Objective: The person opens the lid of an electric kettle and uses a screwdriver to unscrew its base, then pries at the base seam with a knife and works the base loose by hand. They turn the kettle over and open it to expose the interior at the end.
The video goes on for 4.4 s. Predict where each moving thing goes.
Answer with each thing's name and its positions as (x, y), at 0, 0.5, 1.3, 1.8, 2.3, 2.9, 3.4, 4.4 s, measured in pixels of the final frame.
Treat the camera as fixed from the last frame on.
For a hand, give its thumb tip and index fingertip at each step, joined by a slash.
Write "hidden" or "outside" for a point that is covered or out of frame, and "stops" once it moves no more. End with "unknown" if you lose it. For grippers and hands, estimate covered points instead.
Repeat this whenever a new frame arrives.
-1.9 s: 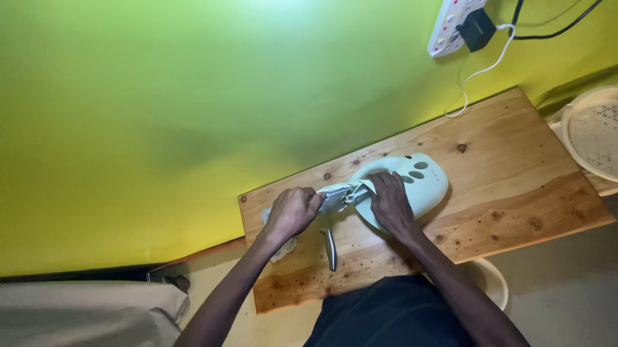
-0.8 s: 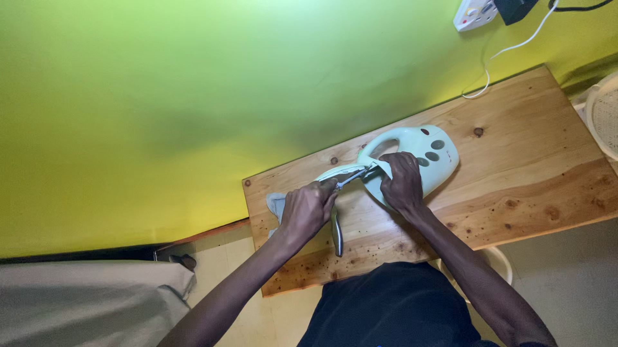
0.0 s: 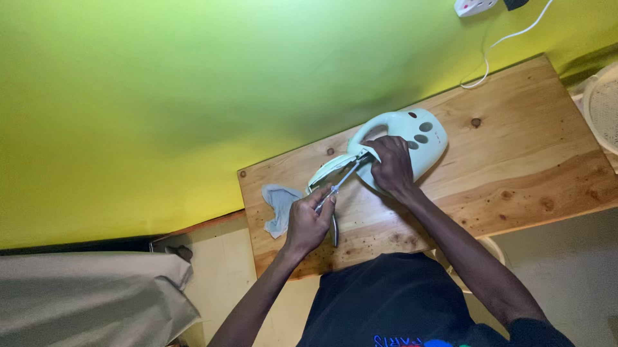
pale green electric kettle: (399, 148) (396, 143) (389, 139) (391, 139) (391, 140) (389, 143) (388, 145) (392, 140)
left hand: (334, 195)/(330, 180) (334, 198)/(336, 191) (337, 199)/(342, 190) (339, 201)/(338, 191) (333, 199)/(339, 191) (330, 199)/(342, 207) (320, 206)/(322, 187) (338, 203)/(332, 188)
right hand: (377, 158)/(364, 143) (373, 151)/(363, 143) (366, 146)/(355, 138) (368, 147)/(357, 140) (369, 148)/(358, 140) (369, 152)/(353, 143) stops

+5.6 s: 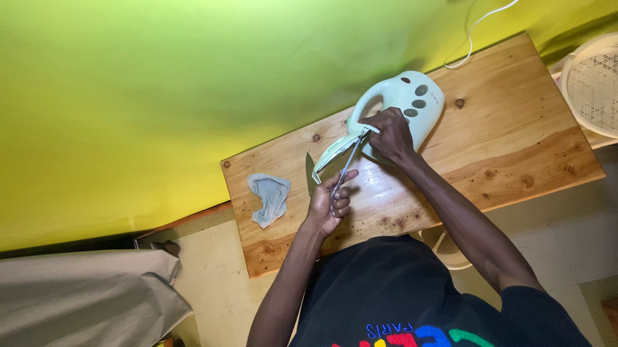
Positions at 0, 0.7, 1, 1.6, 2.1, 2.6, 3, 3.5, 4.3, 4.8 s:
thin tester screwdriver: (345, 171) (344, 167) (346, 169) (347, 165) (345, 166) (350, 159) (346, 165) (351, 156) (346, 168) (348, 161)
left hand: (336, 173)/(355, 173) (340, 180)/(343, 163) (340, 171)/(353, 160) (345, 180)/(342, 156) (338, 169)/(347, 158) (345, 180)/(344, 160) (340, 182)/(345, 164) (342, 177)/(343, 157) (337, 175)/(353, 171) (345, 180)/(339, 157)

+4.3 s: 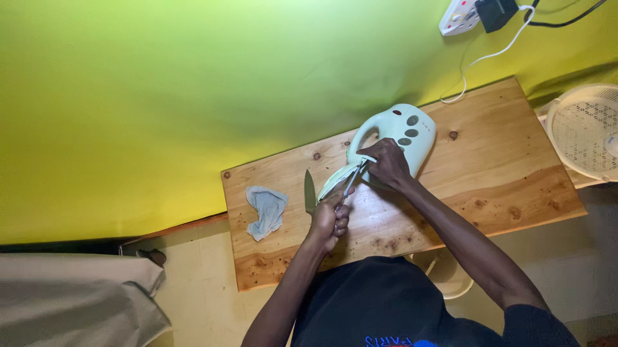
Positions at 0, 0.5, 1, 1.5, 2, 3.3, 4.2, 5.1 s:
thin tester screwdriver: (348, 189) (350, 182) (350, 191) (356, 176) (355, 184) (353, 183) (354, 175) (352, 188)
left hand: (339, 195)/(354, 192) (346, 200)/(341, 178) (345, 190)/(358, 187) (350, 202)/(351, 175) (352, 198)/(357, 184) (348, 197)/(347, 182) (349, 196)/(350, 173) (344, 191)/(356, 177)
right hand: (369, 160)/(355, 154) (372, 156)/(359, 147) stops

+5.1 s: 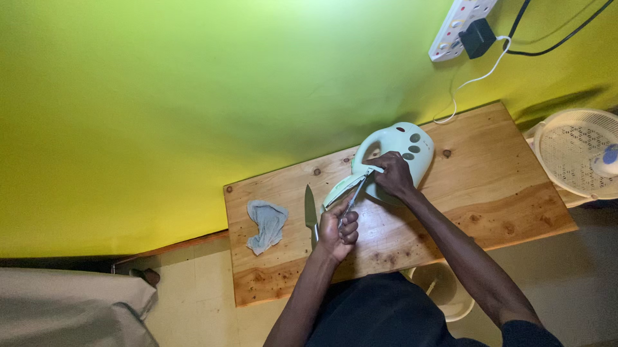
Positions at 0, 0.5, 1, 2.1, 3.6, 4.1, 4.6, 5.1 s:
thin tester screwdriver: (352, 200) (360, 186) (354, 196) (358, 198) (357, 184) (355, 188) (358, 185) (362, 173)
left hand: (345, 203)/(356, 191) (354, 209)/(355, 189) (350, 208)/(350, 196) (359, 209)/(356, 187) (351, 205)/(356, 179) (355, 202)/(356, 183) (351, 189)/(360, 183) (350, 190)/(356, 177)
right hand: (373, 171)/(362, 160) (377, 169)/(365, 158) (377, 169)/(366, 160) (380, 167)/(369, 155) (375, 163)/(365, 152) (380, 160)/(370, 148) stops

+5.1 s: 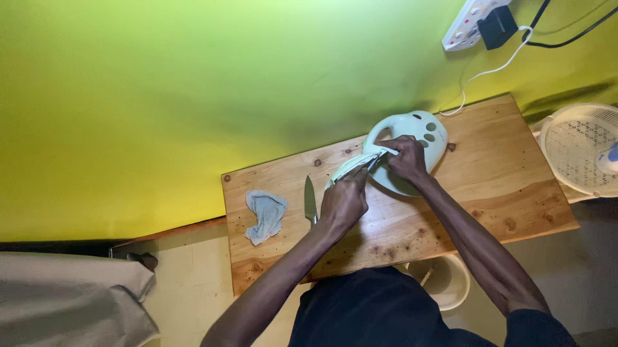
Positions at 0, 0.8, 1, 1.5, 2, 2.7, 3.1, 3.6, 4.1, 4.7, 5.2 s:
pale green electric kettle: (405, 151) (403, 149) (403, 150) (405, 155) (403, 156) (388, 179) (387, 186) (394, 180) (389, 176) (390, 187) (384, 178)
thin tester screwdriver: (370, 166) (366, 179) (367, 180) (374, 174) (377, 176) (320, 161) (348, 140) (376, 166) (360, 175) (356, 187) (338, 187)
left hand: (357, 183)/(363, 170) (362, 194)/(363, 176) (364, 190)/(367, 174) (364, 190)/(370, 173) (367, 197)/(374, 174) (339, 192)/(314, 156) (361, 167)/(359, 146) (385, 188)/(379, 174) (380, 196)/(359, 172) (376, 207)/(361, 176) (348, 196)/(352, 189)
right hand: (389, 152)/(376, 140) (388, 154)/(377, 142) (385, 157)/(375, 145) (390, 159)/(380, 145) (391, 154)/(384, 143) (400, 158)/(391, 148) (399, 168)/(390, 157) (408, 158)/(400, 148) (404, 163)/(399, 152) (406, 145)/(398, 162) (415, 165)/(410, 171)

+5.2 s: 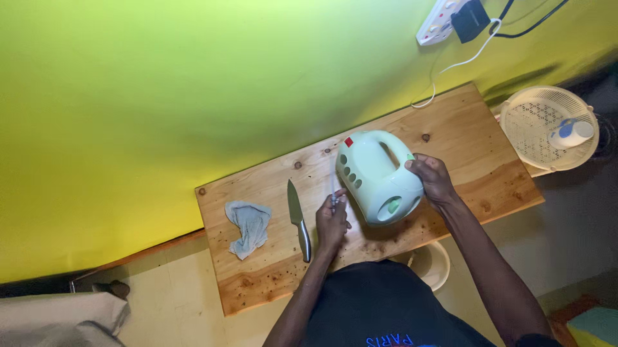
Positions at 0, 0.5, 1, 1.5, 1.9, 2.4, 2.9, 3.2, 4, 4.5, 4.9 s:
pale green electric kettle: (379, 178) (377, 171) (374, 168) (376, 184) (397, 167) (396, 157) (396, 153) (387, 151) (438, 159) (479, 160) (504, 157)
thin tester screwdriver: (333, 191) (338, 204) (333, 189) (330, 197) (252, 201) (253, 201) (330, 172) (355, 185) (350, 203) (359, 159) (411, 188)
grey cloth rag: (248, 227) (248, 227) (248, 227) (248, 227) (243, 233) (261, 208) (350, 196) (361, 192) (358, 230) (353, 165) (402, 202)
left hand: (345, 199)/(347, 192) (332, 185)/(349, 186) (349, 186)/(345, 177) (348, 195)/(346, 187) (273, 207)/(253, 206) (263, 211)/(255, 210) (340, 185)/(341, 187) (360, 196)/(356, 194) (359, 218)/(365, 216) (367, 172)/(349, 155) (411, 219)/(414, 192)
right hand: (409, 163)/(403, 169) (439, 162)/(416, 177) (441, 149)/(413, 156) (422, 155)/(409, 182) (435, 149)/(423, 162) (437, 141)/(422, 161) (432, 155)/(412, 168) (427, 158)/(412, 168) (483, 180)/(464, 157) (523, 185)/(505, 163) (551, 183)/(530, 161)

